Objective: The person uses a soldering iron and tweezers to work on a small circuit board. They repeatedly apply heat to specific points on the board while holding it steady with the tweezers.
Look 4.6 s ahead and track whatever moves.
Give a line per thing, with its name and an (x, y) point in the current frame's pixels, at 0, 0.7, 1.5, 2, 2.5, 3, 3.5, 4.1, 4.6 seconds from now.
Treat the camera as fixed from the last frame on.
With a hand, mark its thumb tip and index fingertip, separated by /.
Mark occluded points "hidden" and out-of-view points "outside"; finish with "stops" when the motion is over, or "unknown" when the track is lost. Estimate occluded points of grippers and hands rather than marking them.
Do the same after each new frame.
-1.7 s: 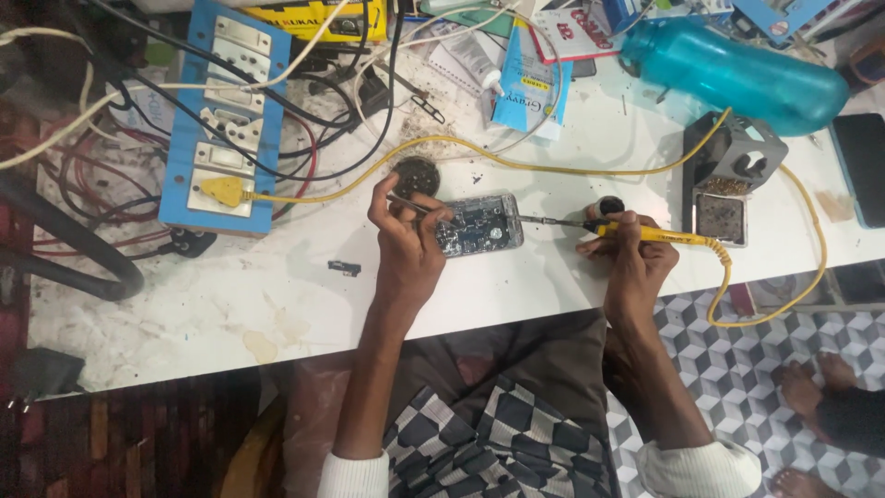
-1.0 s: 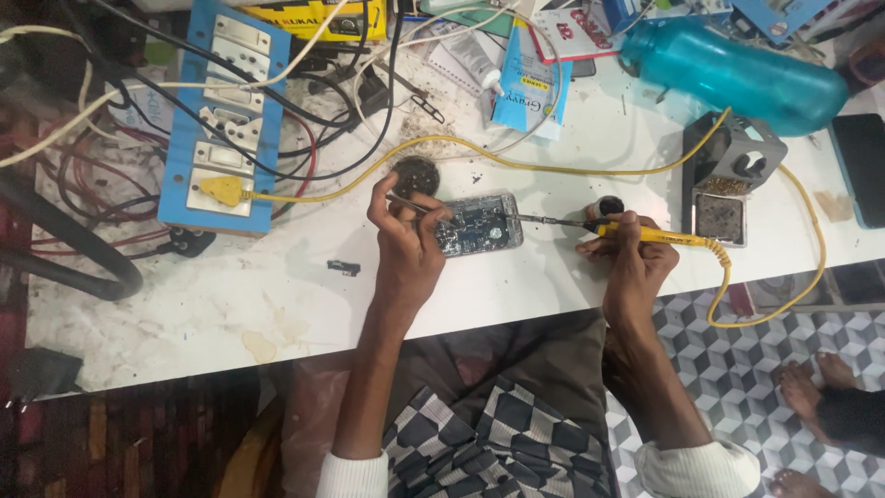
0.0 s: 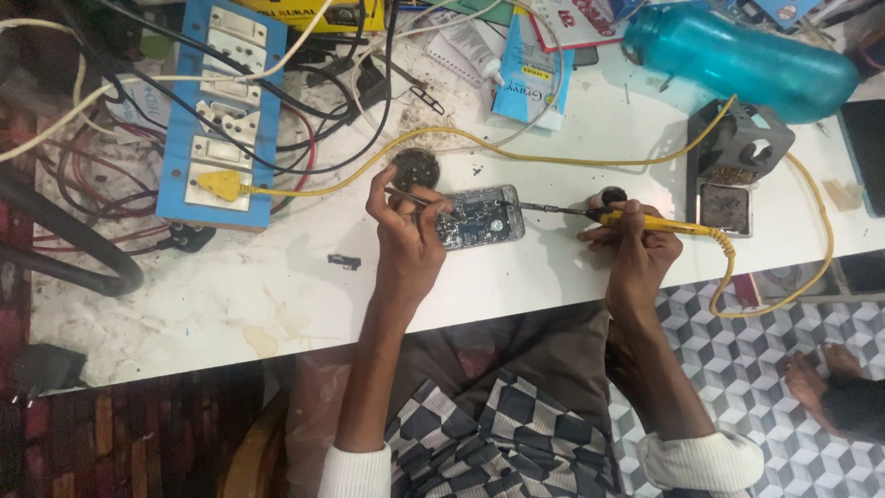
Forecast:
right hand: (634, 205)/(611, 209) (635, 201)/(610, 206) (630, 202)/(610, 208) (639, 205)/(614, 212) (644, 203)/(625, 215) (623, 210)/(605, 219) (618, 205)/(597, 210) stops

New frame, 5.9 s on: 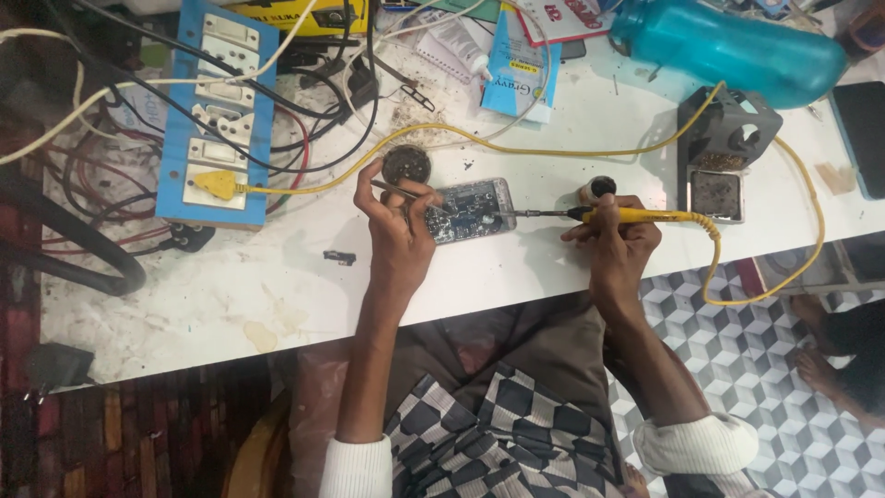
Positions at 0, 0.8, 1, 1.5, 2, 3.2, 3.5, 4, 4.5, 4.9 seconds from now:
yellow soldering iron: (610, 213) (611, 218) (612, 215) (608, 203) (613, 206) (618, 201) (618, 200) (617, 193) (612, 199) (607, 198)
right hand: (609, 196)/(590, 206) (614, 199)/(595, 211) (616, 196)/(597, 207) (612, 188)/(594, 196) (622, 189)/(601, 197) (632, 189)/(612, 194) (628, 188)/(609, 192) (632, 186)/(614, 188) (624, 185)/(608, 191) (618, 183)/(603, 191)

